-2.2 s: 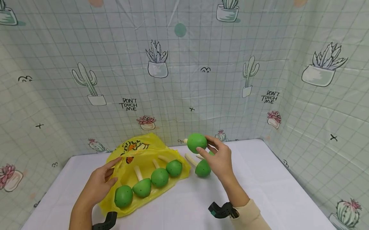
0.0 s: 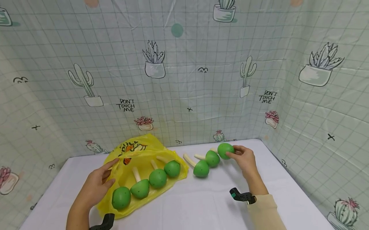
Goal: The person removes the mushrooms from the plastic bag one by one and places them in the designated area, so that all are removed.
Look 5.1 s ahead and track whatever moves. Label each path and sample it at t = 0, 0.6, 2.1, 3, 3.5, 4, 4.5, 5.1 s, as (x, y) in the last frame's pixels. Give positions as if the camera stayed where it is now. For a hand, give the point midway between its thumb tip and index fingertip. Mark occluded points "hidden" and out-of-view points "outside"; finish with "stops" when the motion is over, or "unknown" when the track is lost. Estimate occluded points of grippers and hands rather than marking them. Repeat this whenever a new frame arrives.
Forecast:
right hand: (230, 149) (232, 155) (235, 148) (213, 146) (193, 152) (181, 159) (167, 166) (161, 170)

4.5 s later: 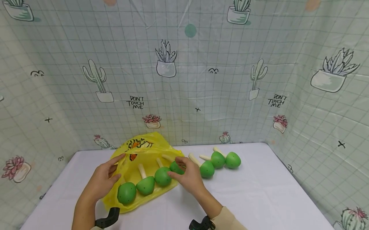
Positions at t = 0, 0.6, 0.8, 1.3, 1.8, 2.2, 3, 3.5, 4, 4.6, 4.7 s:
green-capped toy mushroom: (163, 176) (163, 176) (163, 176) (163, 175) (162, 175) (162, 174) (161, 172) (168, 170) (176, 166) (188, 161) (191, 160)
right hand: (174, 164) (167, 169) (166, 170) (165, 172) (165, 175) (165, 174) (166, 170) (172, 166) (181, 163) (194, 159) (196, 158)

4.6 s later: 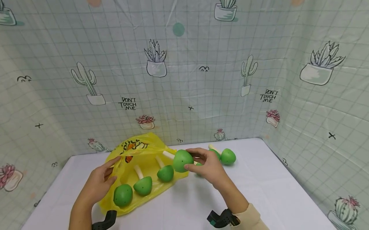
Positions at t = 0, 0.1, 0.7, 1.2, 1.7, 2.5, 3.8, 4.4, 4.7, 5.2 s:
green-capped toy mushroom: (182, 160) (185, 159) (200, 154) (209, 155) (214, 159) (218, 164) (217, 173) stops
right hand: (187, 157) (190, 156) (206, 152) (215, 152) (220, 156) (224, 163) (224, 171) (225, 168) (225, 162) (216, 156)

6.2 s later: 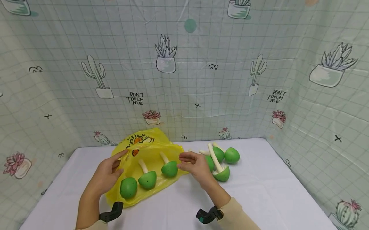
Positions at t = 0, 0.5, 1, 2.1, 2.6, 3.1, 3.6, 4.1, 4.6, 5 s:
green-capped toy mushroom: (169, 168) (169, 168) (169, 168) (167, 168) (168, 167) (169, 170) (168, 171) (177, 168) (186, 162) (205, 158)
right hand: (180, 159) (178, 159) (176, 163) (172, 165) (173, 165) (173, 166) (173, 168) (182, 165) (191, 160) (211, 154)

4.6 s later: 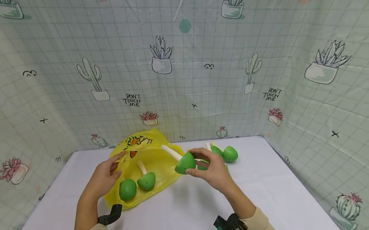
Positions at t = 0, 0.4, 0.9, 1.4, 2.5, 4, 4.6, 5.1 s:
green-capped toy mushroom: (184, 162) (203, 158) (231, 151) (244, 153) (243, 162) stops
right hand: (189, 160) (208, 154) (236, 150) (247, 152) (247, 159) (248, 160) (251, 157) (244, 153)

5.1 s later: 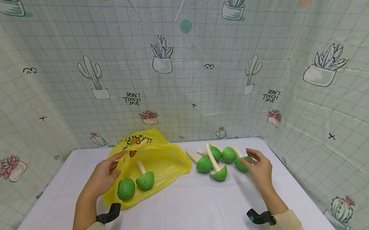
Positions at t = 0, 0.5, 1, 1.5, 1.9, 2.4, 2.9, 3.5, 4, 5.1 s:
green-capped toy mushroom: (145, 180) (145, 180) (145, 180) (145, 180) (145, 180) (144, 178) (145, 178) (148, 175) (158, 172) (204, 161)
right hand: (243, 153) (223, 148) (192, 152) (166, 160) (154, 170) (150, 176) (148, 177) (152, 173) (163, 169) (210, 159)

